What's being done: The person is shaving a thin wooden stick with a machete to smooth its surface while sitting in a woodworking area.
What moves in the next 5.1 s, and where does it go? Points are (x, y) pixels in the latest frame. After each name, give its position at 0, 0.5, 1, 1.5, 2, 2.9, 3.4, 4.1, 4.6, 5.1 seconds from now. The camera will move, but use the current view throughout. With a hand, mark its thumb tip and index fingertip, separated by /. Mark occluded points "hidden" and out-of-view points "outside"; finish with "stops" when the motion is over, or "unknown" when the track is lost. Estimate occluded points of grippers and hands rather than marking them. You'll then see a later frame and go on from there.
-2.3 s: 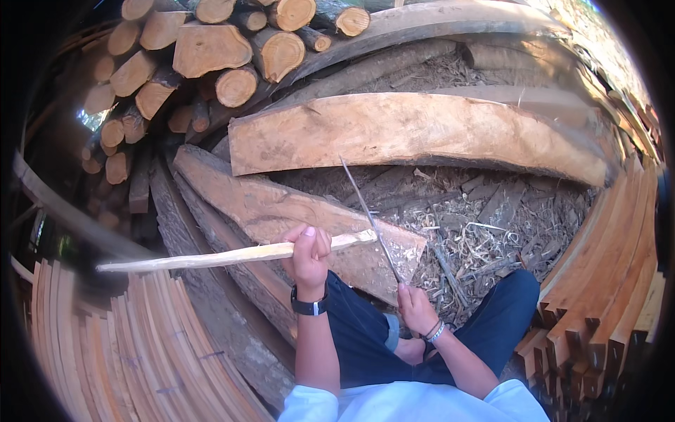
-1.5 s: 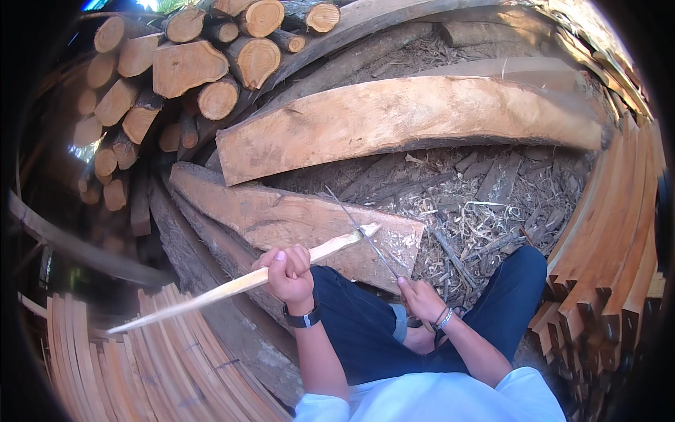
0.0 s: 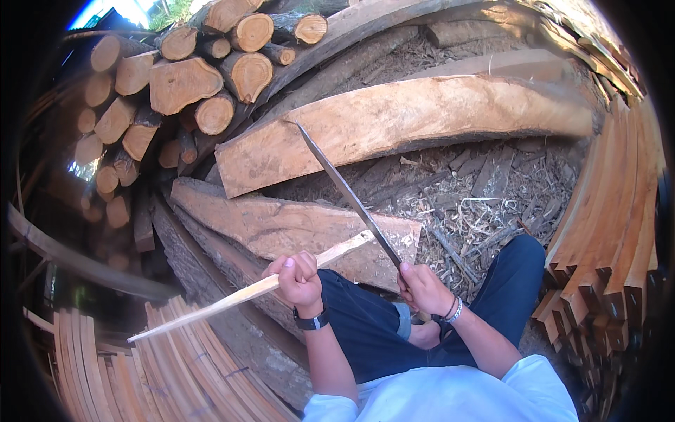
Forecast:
thin pale wooden stick: (270, 283) (268, 281) (259, 262) (282, 305) (315, 304) (314, 309) (316, 306) (311, 309) stops
machete: (367, 218) (375, 223) (370, 240) (363, 251) (350, 263) (339, 272) (344, 265) (341, 265) (342, 263) (366, 260)
left hand: (284, 258)/(292, 280) (285, 253)/(290, 276) (271, 232)/(293, 252) (276, 286)/(298, 300) (294, 328)/(302, 334) (291, 340)/(298, 340) (292, 335)/(300, 337) (287, 335)/(294, 336) (286, 331)/(292, 333) (284, 324)/(293, 328)
right hand: (402, 264)/(405, 294) (406, 261)/(412, 291) (399, 274)/(406, 300) (391, 285)/(404, 298) (381, 288)/(397, 299) (378, 294)/(393, 300) (382, 290)/(396, 296) (379, 291)/(395, 302) (381, 289)/(395, 303) (392, 283)/(407, 299)

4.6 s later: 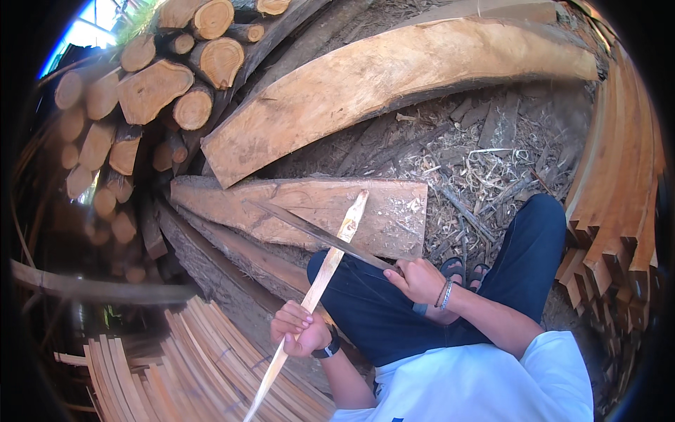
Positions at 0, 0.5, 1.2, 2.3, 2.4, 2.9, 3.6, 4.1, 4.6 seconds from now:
machete: (343, 245) (369, 237) (350, 245) (361, 245) (348, 245) (348, 242) (346, 241) (355, 238) (383, 234)
left hand: (288, 332)/(296, 331) (285, 326)/(295, 326) (277, 321)/(288, 322) (294, 324)/(301, 323) (297, 325)/(305, 324) (302, 324)/(310, 323) (296, 323)/(304, 323) (286, 319)/(297, 320) (282, 320)/(295, 321)
right hand: (387, 270)/(406, 280) (400, 260)/(418, 273) (393, 270)/(411, 280) (396, 274)/(414, 280) (390, 278)/(407, 284) (391, 274)/(408, 280) (387, 273)/(403, 285) (395, 265)/(409, 274) (405, 252)/(417, 282)

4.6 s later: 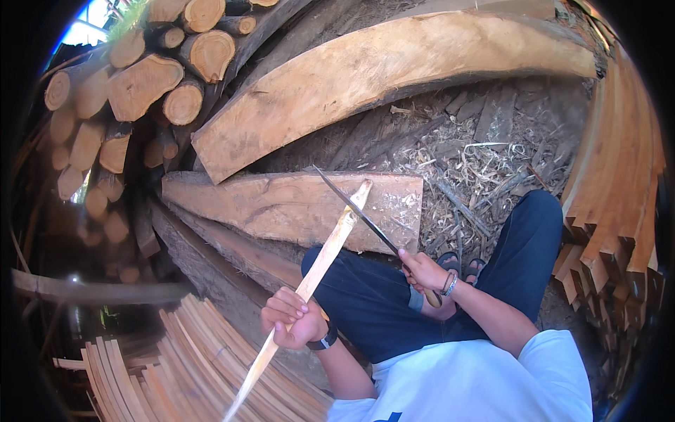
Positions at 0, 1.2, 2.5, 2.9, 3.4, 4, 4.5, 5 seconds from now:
thin pale wooden stick: (303, 294) (304, 295) (308, 292) (310, 293) (294, 302) (278, 302) (280, 302) (290, 317)
machete: (378, 231) (375, 212) (381, 223) (374, 201) (382, 207) (410, 228) (415, 230) (388, 212)
left hand: (277, 323)/(289, 323) (276, 321)/(289, 322) (285, 313)/(297, 316) (288, 312)/(301, 314) (271, 315)/(284, 319) (273, 292)/(284, 299) (268, 303)/(283, 309) (281, 328)/(296, 330)
right hand: (400, 249)/(412, 279) (403, 244)/(413, 274) (411, 250)/(424, 265) (416, 245)/(423, 263) (413, 252)/(423, 262) (424, 256)/(434, 254) (427, 257)/(430, 267) (415, 263)/(423, 264)

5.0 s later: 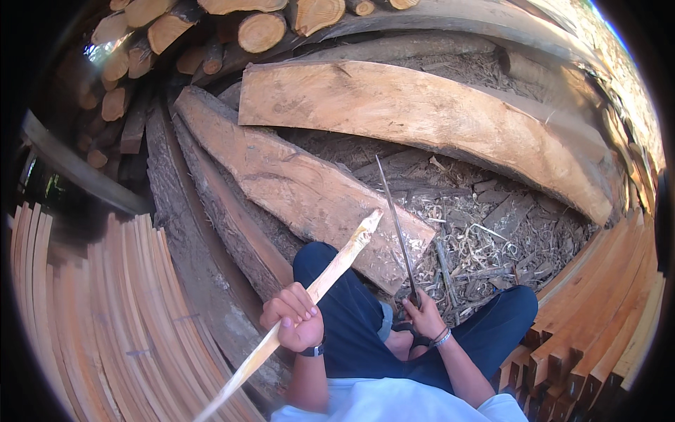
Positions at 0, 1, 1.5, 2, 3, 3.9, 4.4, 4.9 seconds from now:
thin pale wooden stick: (299, 305) (303, 314) (303, 305) (318, 301) (296, 277) (305, 276) (305, 194) (314, 169)
machete: (402, 245) (359, 250) (383, 236) (386, 249) (358, 264) (387, 247) (417, 233) (411, 221)
left hand: (287, 314)/(295, 321) (291, 324)/(299, 328) (280, 315)/(291, 320) (298, 316)/(304, 322) (233, 296)/(247, 305) (296, 259)/(308, 274) (351, 168)/(358, 200) (361, 155)/(361, 187)
right hand: (404, 301)/(408, 304) (396, 290)/(404, 302) (404, 283)/(402, 302) (408, 284)/(407, 302) (385, 295)/(396, 305) (405, 288)/(403, 305) (425, 276)/(418, 294) (421, 268)/(412, 291)

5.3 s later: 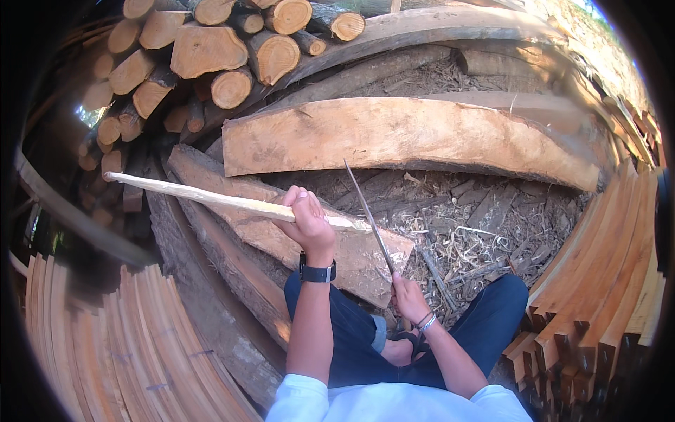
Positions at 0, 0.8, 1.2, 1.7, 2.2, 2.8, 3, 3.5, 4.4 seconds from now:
thin pale wooden stick: (264, 208) (265, 255) (288, 289) (306, 301) (301, 304) (291, 306) (277, 302) (279, 304) (295, 306)
machete: (379, 237) (387, 255) (367, 267) (360, 269) (365, 259) (375, 245) (368, 253) (342, 260) (345, 257)
left hand: (299, 190)/(302, 216) (274, 229)/(283, 248) (265, 286)/(279, 298) (275, 317)/(286, 326) (272, 314)/(284, 323) (275, 311)/(284, 320) (265, 302)/(275, 313) (269, 294)/(281, 306) (270, 314)/(283, 323)
right hand: (396, 275)/(395, 297) (400, 287)/(401, 305) (386, 299)/(392, 313) (380, 303)/(386, 318) (384, 293)/(385, 313) (398, 286)/(399, 315) (391, 291)/(393, 319) (374, 301)/(378, 318) (372, 294)/(374, 316)

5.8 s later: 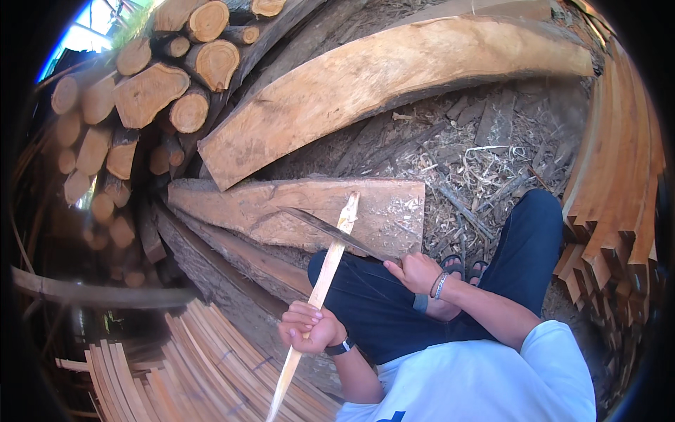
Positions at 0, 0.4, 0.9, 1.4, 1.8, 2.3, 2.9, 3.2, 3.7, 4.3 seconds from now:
thin pale wooden stick: (315, 301) (308, 300) (308, 298) (302, 303) (302, 305) (302, 303) (297, 304) (298, 302) (304, 298) (305, 297)
machete: (351, 241) (381, 227) (359, 246) (352, 250) (349, 248) (339, 260) (351, 247) stops
left hand: (288, 329)/(303, 330) (279, 327)/(295, 328) (276, 326)/(294, 330) (270, 327)/(286, 329) (274, 325)/(290, 327) (273, 323)/(289, 325) (270, 320)/(286, 324) (270, 318)/(286, 321) (274, 319)/(291, 322) (274, 323)/(291, 325)
right hand: (386, 267)/(407, 274) (400, 252)/(419, 267) (395, 269)/(413, 278) (389, 274)/(406, 282) (386, 275)/(404, 283) (382, 284)/(401, 290) (385, 274)/(401, 280) (391, 266)/(407, 276) (397, 263)/(415, 276) (387, 271)/(404, 283)

